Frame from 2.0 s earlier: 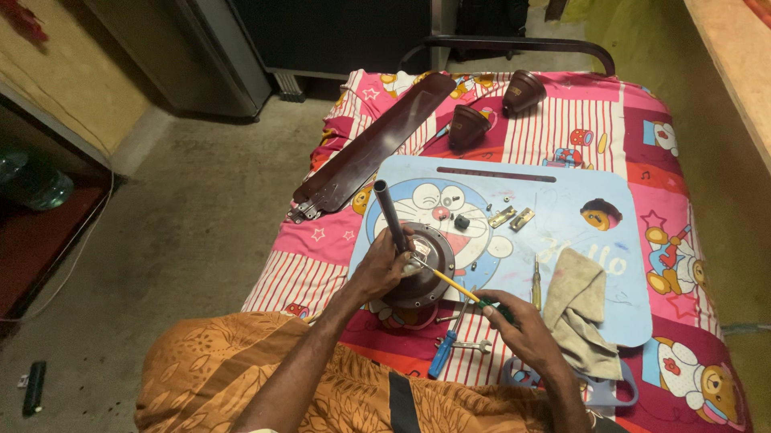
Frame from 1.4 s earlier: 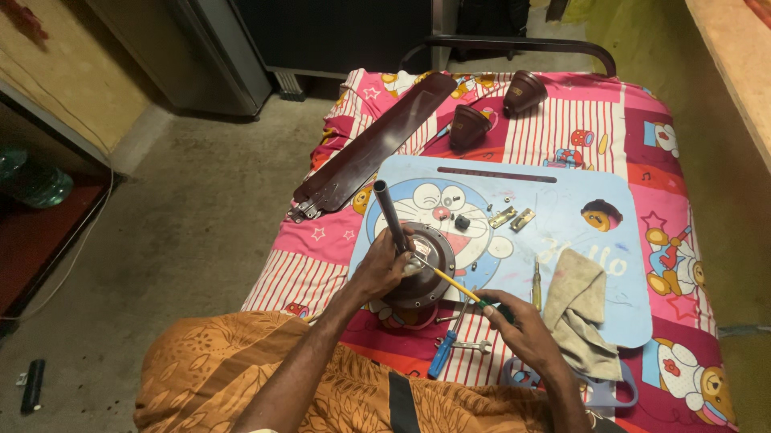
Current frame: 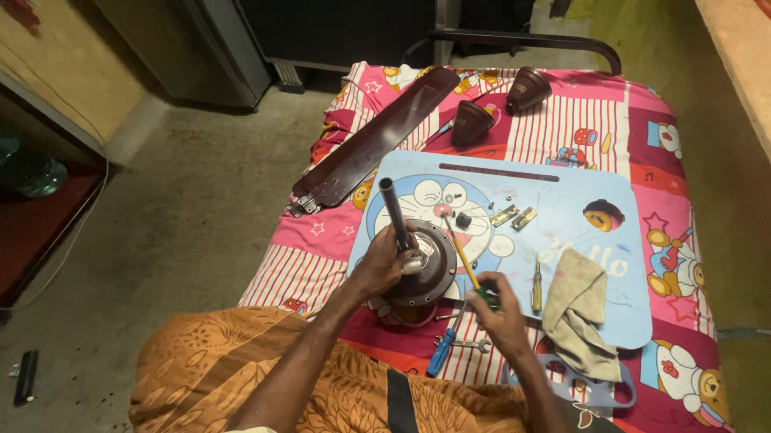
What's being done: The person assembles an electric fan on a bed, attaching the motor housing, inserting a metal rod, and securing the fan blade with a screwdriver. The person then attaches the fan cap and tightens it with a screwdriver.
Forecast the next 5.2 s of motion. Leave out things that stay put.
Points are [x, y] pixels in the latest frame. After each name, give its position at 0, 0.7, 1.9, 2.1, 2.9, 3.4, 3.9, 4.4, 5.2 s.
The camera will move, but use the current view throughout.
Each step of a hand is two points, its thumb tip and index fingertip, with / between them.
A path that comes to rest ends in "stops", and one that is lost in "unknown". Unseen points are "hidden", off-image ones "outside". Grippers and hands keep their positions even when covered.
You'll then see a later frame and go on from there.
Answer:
green-handled screwdriver with yellow shaft: [471, 272] [437, 240] [437, 242] [436, 241] [437, 242] [438, 242] [437, 241] [435, 242] [441, 241]
right hand: [466, 293]/[473, 285] [416, 253]/[415, 246] [413, 254]/[414, 248] [415, 254]/[415, 247] [414, 255]/[414, 246] [414, 255]/[414, 247] [414, 254]/[415, 247] stops

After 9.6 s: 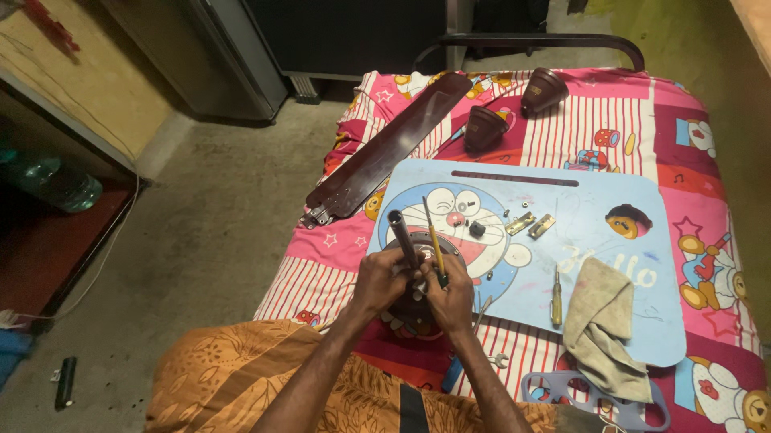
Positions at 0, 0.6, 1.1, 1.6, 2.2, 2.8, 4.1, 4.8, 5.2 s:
green-handled screwdriver with yellow shaft: [438, 257] [465, 256] [474, 301] [473, 301] [477, 302] [475, 302] [479, 301] [478, 309] [474, 315]
right hand: [423, 264]/[424, 259] [452, 260]/[447, 268] [487, 319]/[481, 299] [488, 316]/[481, 300] [492, 316]/[484, 301] [487, 322]/[479, 297] [490, 319]/[487, 303] [479, 323]/[485, 316] [473, 334]/[483, 317]

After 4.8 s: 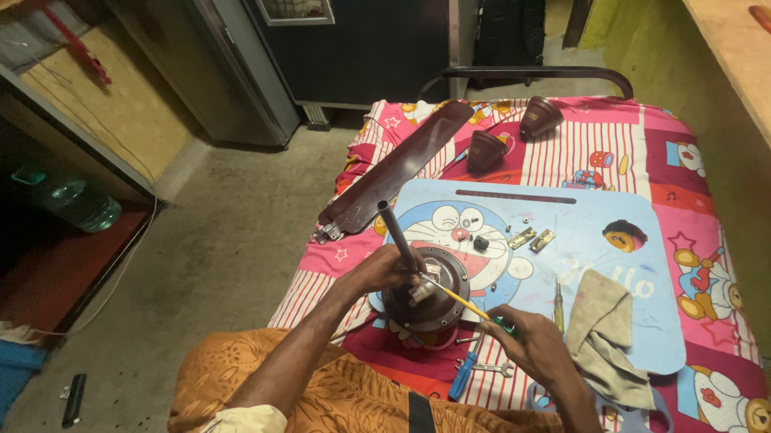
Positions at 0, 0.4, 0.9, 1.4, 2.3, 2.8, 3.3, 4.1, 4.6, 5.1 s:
right hand: [481, 325]/[487, 320] [476, 336]/[485, 321] [485, 327]/[494, 314] [491, 322]/[496, 317] [494, 319]/[500, 312] [485, 329]/[496, 310] [487, 330]/[501, 311] [481, 330]/[493, 312] [479, 331]/[490, 315] [476, 332]/[479, 325]

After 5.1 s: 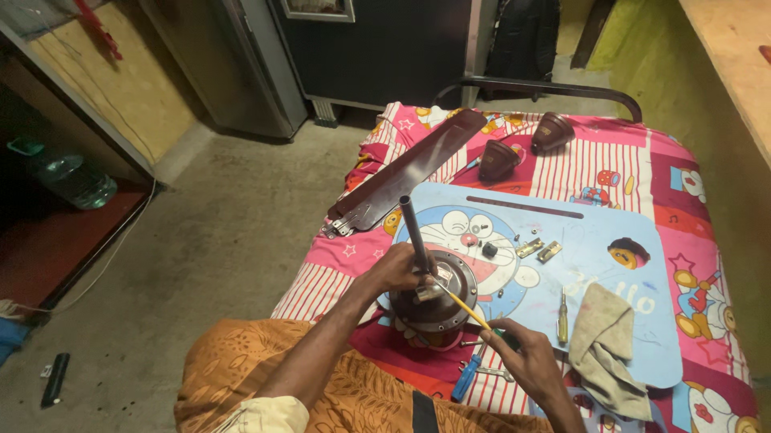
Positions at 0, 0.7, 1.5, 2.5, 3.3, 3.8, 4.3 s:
brown fan motor housing with metal rod: [431, 291] [427, 289] [433, 288] [464, 270] [449, 268] stops
green-handled screwdriver with yellow shaft: [482, 321] [475, 322] [495, 311] [522, 305] stops
brown cone-shaped fan cap: [498, 161] [498, 161] [498, 161] [498, 161] [498, 161] [499, 185] [477, 232]
left hand: [430, 284]/[432, 271] [427, 283]/[430, 272] [431, 280]/[432, 268] [453, 272]/[456, 227] [418, 288]/[417, 236] [423, 286]/[438, 257] [467, 255]/[460, 184]
right hand: [487, 335]/[488, 329] [480, 338]/[483, 327] [513, 320]/[510, 322] [515, 339]/[529, 313] [513, 211]/[519, 207] [495, 190]/[507, 179] [511, 247]/[487, 236]

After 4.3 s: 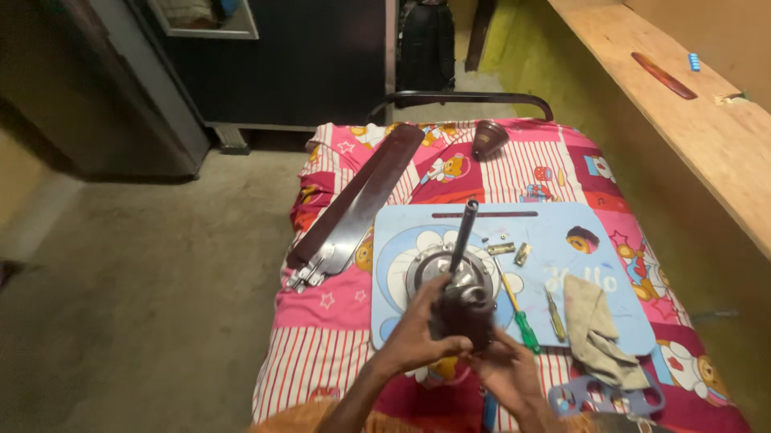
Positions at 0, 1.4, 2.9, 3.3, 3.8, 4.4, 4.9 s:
brown cone-shaped fan cap: [464, 315] [398, 235] [444, 279] [447, 289] [450, 280] [453, 294] [447, 334]
small yellowish tester screwdriver: [555, 315] [555, 315] [555, 315] [555, 315] [555, 315] [555, 315] [555, 358]
left hand: [470, 347]/[450, 275] [352, 238]/[383, 220] [461, 302]/[449, 248] [461, 310]/[463, 257] [462, 302]/[453, 249] [466, 327]/[457, 272] [452, 347]/[448, 302]
right hand: [498, 326]/[473, 317] [459, 424]/[454, 420] outside outside outside [469, 292]/[476, 264] [450, 319]/[451, 300]

